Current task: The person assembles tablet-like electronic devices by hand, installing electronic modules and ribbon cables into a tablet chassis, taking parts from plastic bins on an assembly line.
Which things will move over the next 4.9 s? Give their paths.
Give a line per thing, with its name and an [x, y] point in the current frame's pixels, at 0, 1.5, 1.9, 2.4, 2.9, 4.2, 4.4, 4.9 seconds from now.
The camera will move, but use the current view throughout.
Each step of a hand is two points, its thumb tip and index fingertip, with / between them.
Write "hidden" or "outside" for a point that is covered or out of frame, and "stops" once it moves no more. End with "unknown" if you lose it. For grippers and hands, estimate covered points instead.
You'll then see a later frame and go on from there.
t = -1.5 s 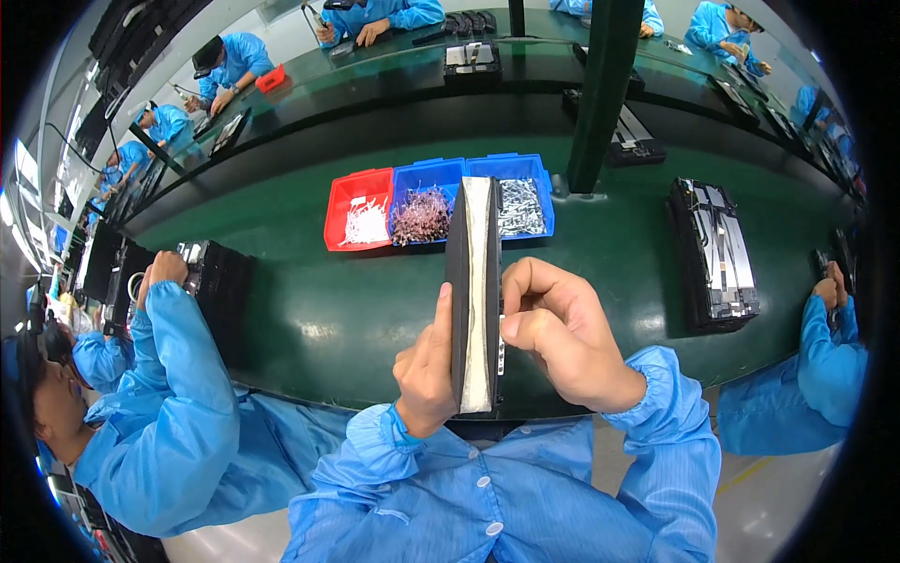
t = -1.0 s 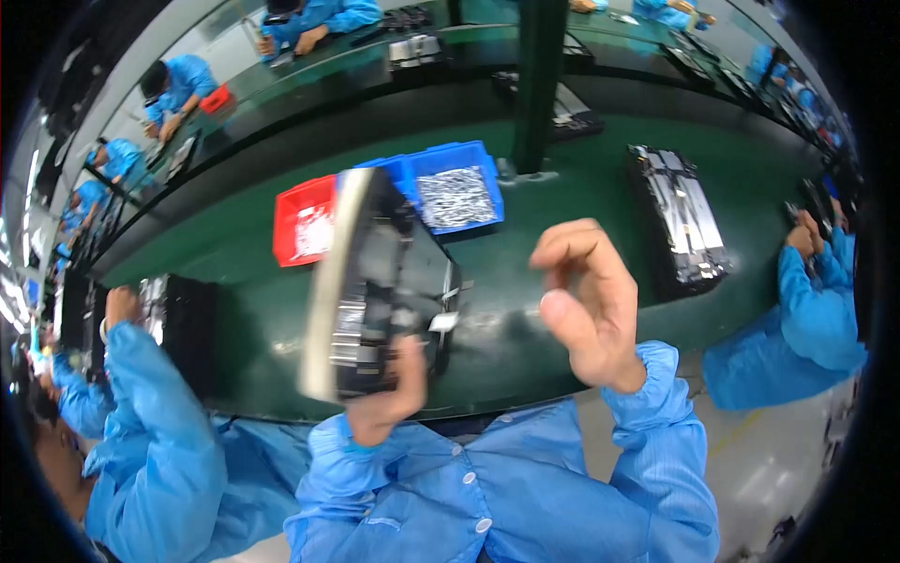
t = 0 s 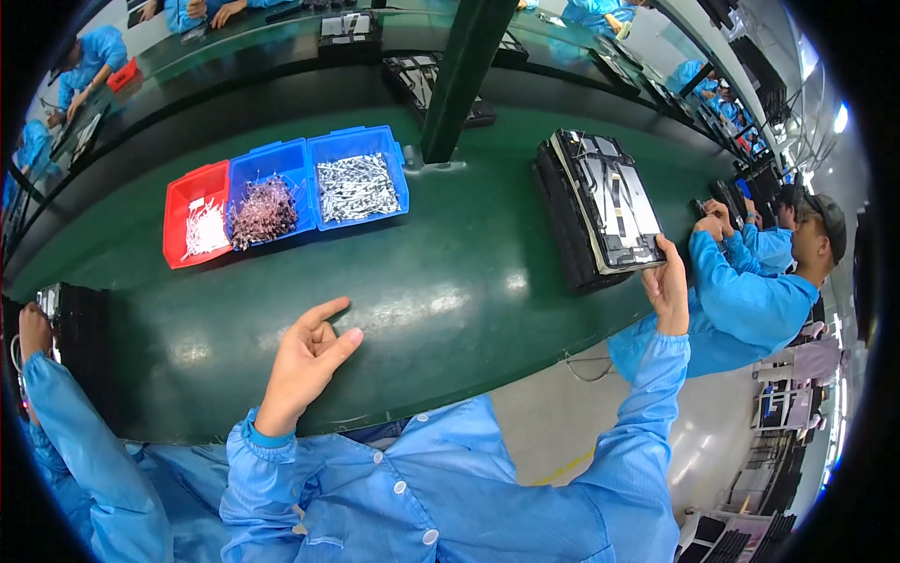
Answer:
tablet chassis on black foam pad: [425, 87] [544, 52] [592, 187] [449, 337] [403, 346] [408, 357] stops
tiny module with pink tab: hidden hidden hidden [239, 246] [220, 243] [347, 331] [353, 340] [352, 340]
left hand: [359, 335]/[347, 306] [275, 293]/[264, 272] [251, 257]/[233, 244] [240, 251]/[233, 245] [222, 251]/[217, 247] [343, 341]/[343, 330] [346, 351]/[347, 335] [347, 350]/[352, 332]
right hand: [661, 236]/[645, 245] [542, 53]/[548, 81] [659, 239]/[650, 232] [534, 376]/[511, 370] [490, 425]/[480, 419] [426, 280]/[437, 253] [384, 343]/[380, 319] [367, 349]/[361, 337]

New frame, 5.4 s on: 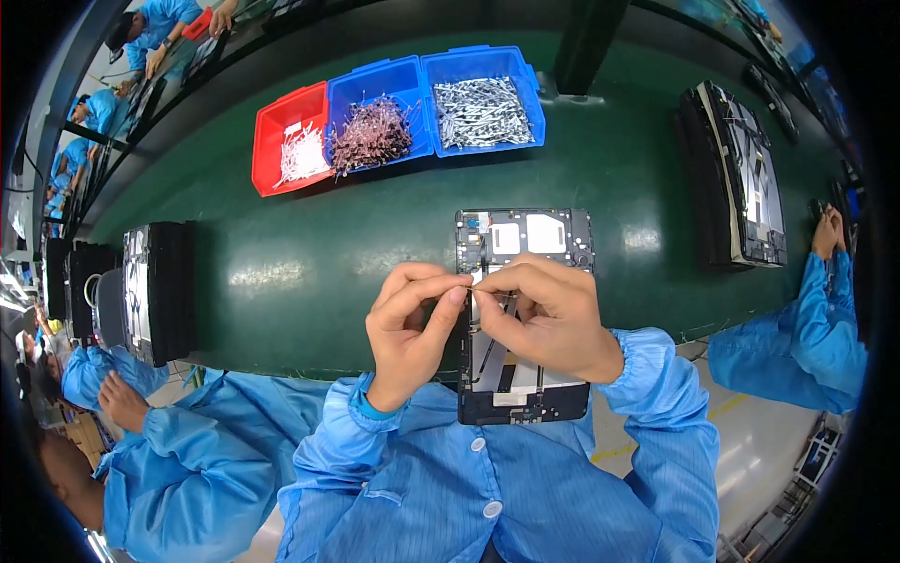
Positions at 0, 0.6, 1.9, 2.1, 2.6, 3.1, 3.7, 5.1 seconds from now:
tiny module with pink tab: [471, 289] [472, 272] [462, 272] [459, 272] [464, 272] hidden hidden hidden
left hand: [460, 295]/[463, 277] [449, 282]/[444, 252] [452, 268]/[446, 273] [452, 269]/[445, 274] [456, 272]/[447, 274] [464, 272]/[455, 266] [454, 258]/[445, 260] [449, 268]/[455, 261]
right hand: [485, 307]/[490, 292] [487, 279]/[490, 272] [484, 284]/[482, 275] [483, 284]/[480, 276] [493, 281]/[497, 274] [505, 192]/[507, 188] [494, 130]/[495, 129] [462, 256]/[456, 250]

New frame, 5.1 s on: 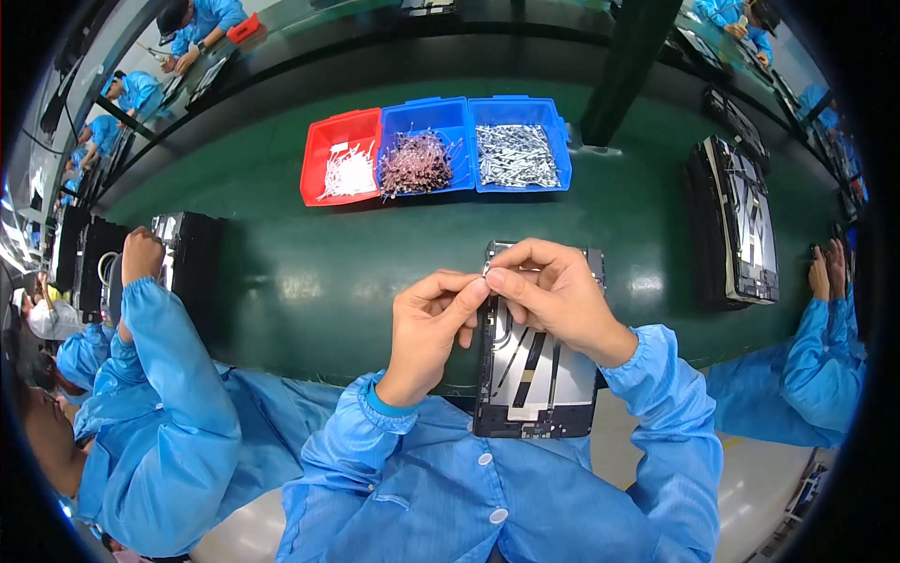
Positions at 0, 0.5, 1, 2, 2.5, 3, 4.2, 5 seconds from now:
tablet chassis on black foam pad: [540, 342] [540, 342] [540, 342] [516, 329] [461, 271] [457, 257] [468, 257] [424, 242]
small silver button strip: [485, 277] [493, 285] [539, 288] [607, 260] [522, 346] [505, 343] [514, 340] hidden
left hand: [482, 289]/[486, 284] [485, 287]/[484, 279] [325, 176]/[327, 174] [503, 340]/[506, 325] [475, 323]/[466, 305] [483, 330]/[461, 304] [483, 317]/[471, 288] [436, 316]/[415, 293]
right hand: [497, 278]/[489, 274] [505, 295]/[507, 286] [547, 293]/[549, 287] [619, 261]/[617, 260] [533, 334]/[534, 331] [509, 338]/[512, 330] [520, 319]/[520, 312] [593, 310]/[607, 241]

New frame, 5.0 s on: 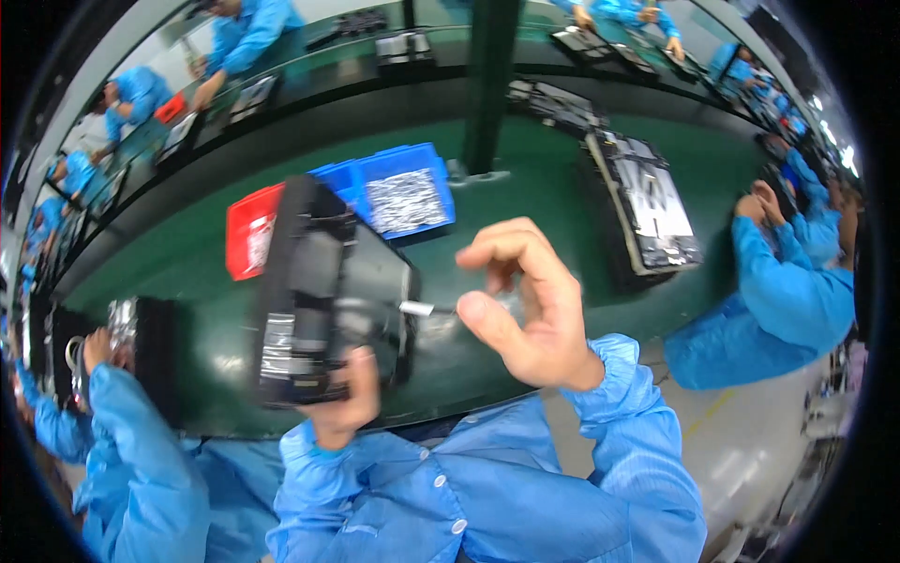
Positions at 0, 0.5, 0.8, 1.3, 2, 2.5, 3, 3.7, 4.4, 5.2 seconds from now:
tablet chassis on black foam pad: [337, 296] [628, 221] [658, 195] stops
tablet chassis on taped black foam pad: [557, 107] [557, 107] [557, 107] [557, 107] [490, 103] [464, 94] [571, 116] [500, 336] [462, 347] [453, 358]
tiny module with pink tab: hidden hidden hidden hidden hidden hidden hidden [301, 250] [284, 266] [412, 344]
left hand: [355, 357]/[333, 340] [425, 362]/[412, 298] [411, 337]/[399, 300] [404, 332]/[397, 307] [406, 335]/[405, 318] [408, 330]/[408, 314] [309, 272]/[294, 265] [305, 263]/[300, 256] [282, 272]/[278, 265] [409, 352]/[409, 345]
right hand: [459, 320]/[461, 259] [685, 245]/[680, 229] [708, 214]/[696, 215] [704, 205]/[713, 196] [528, 139]/[570, 126] [519, 101]/[522, 108] [605, 170]/[605, 174] [553, 397]/[543, 414] [487, 272]/[489, 247] [476, 293]/[482, 267]

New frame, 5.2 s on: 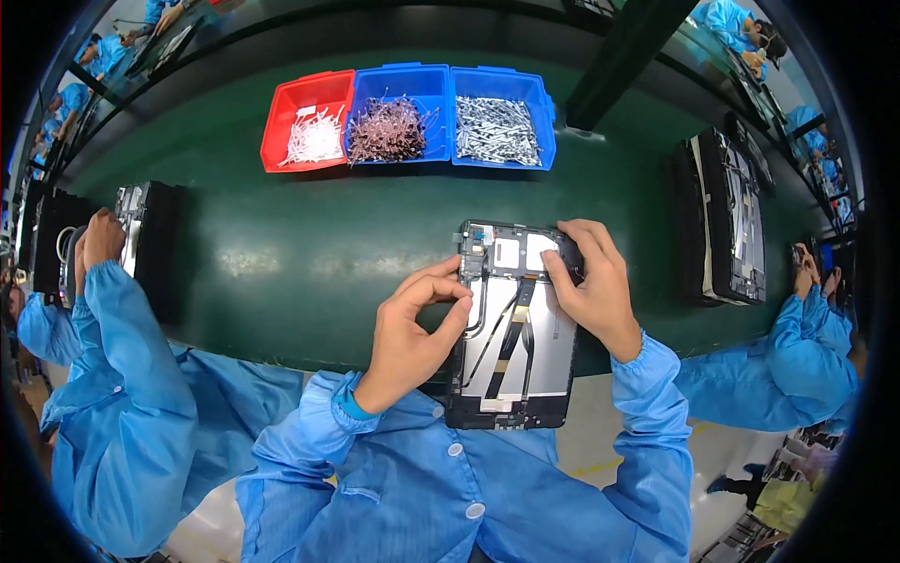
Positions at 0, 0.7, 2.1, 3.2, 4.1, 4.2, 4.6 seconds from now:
left hand: [464, 303]/[466, 294] [461, 297]/[468, 282] [450, 281]/[446, 281] [449, 286]/[443, 284] [466, 280]/[453, 272] [466, 279]/[452, 270] [463, 270]/[450, 266]
right hand: [553, 255]/[566, 229] [485, 306]/[482, 295] [483, 291]/[482, 284] [480, 292]/[488, 291] [529, 196]/[530, 191] [527, 145]/[527, 142] [509, 137]/[512, 136]

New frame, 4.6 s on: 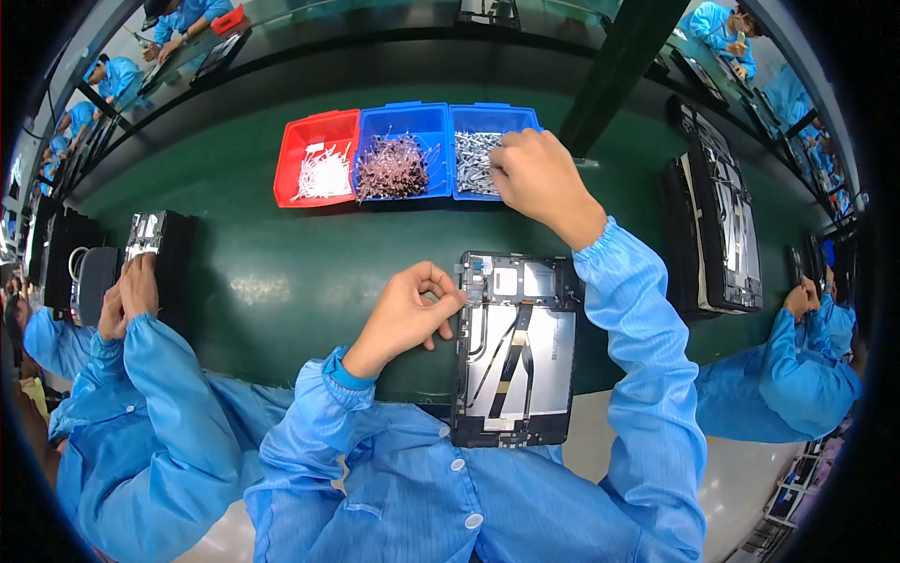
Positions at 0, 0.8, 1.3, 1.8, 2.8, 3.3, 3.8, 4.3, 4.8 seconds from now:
tablet chassis on taped black foam pad: [516, 349] [516, 349] [516, 349] [516, 349] [426, 292] [418, 269] [425, 269] [434, 274] [442, 275]
small silver button strip: hidden [477, 259] [475, 275] [531, 291] [591, 292] [467, 347] [469, 348] [473, 353] [483, 351]
left hand: [463, 297]/[451, 294] [470, 273]/[466, 267] [465, 275]/[465, 272] [334, 203]/[332, 202] [439, 331]/[435, 314] [436, 337]/[422, 308] [446, 342]/[424, 307] [452, 336]/[432, 321] [439, 330]/[430, 313]
right hand: [503, 169]/[506, 168] [491, 260]/[490, 260] [489, 286]/[490, 279] [532, 296]/[537, 295] [592, 293]/[594, 296] [477, 349]/[482, 342] [475, 353]/[485, 349] [482, 352]/[496, 352] [492, 333]/[492, 332]

